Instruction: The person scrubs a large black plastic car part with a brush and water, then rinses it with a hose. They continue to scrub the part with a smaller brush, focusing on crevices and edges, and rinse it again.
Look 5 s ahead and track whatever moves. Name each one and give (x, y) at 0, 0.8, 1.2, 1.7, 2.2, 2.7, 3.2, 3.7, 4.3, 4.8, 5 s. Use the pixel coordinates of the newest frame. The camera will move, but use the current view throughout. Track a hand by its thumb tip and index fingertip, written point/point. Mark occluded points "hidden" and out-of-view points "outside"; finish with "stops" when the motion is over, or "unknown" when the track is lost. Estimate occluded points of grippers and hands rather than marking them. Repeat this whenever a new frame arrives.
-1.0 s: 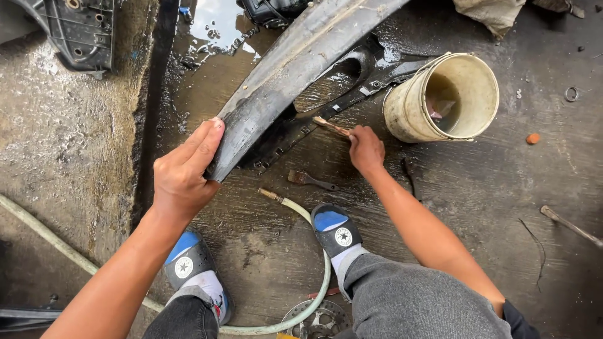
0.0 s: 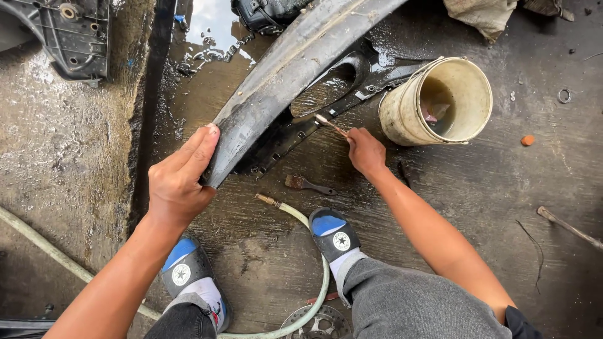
small toothbrush-style scrub brush: (334, 127) (342, 118) (349, 112) (348, 114) (326, 128) (313, 124) (296, 134) (304, 123) (318, 120) (328, 129) (341, 117)
left hand: (203, 155)/(219, 132) (208, 153)/(219, 132) (206, 152)/(218, 130) (207, 153)/(219, 130) (207, 152)/(218, 127) (216, 153)/(220, 128) (217, 153)/(220, 129) (210, 154)/(221, 128) (214, 154)/(219, 129) (217, 154)/(223, 132) (210, 155)/(223, 133)
right hand: (351, 137)/(350, 141) (356, 131)/(357, 132) (361, 129)/(360, 131) (359, 130)/(359, 127) (341, 143)/(340, 140) (329, 136)/(329, 133) (309, 140)/(309, 137) (316, 131)/(318, 129) (338, 132)/(339, 131) (340, 143)/(341, 144) (354, 135)/(354, 136)

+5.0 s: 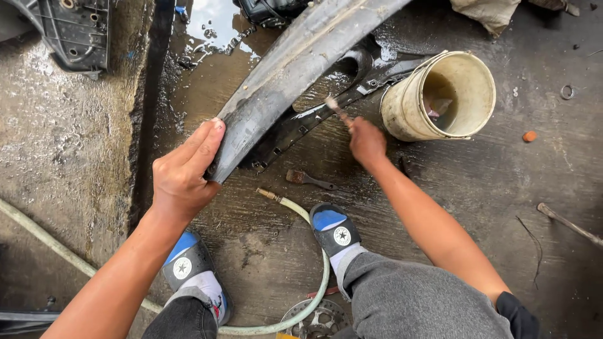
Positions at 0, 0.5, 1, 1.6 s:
small toothbrush-style scrub brush: (341, 113) (318, 133) (314, 135) (322, 128)
right hand: (353, 130)/(354, 132) (334, 145)/(335, 144) (332, 142)/(336, 140) (341, 133)/(343, 132)

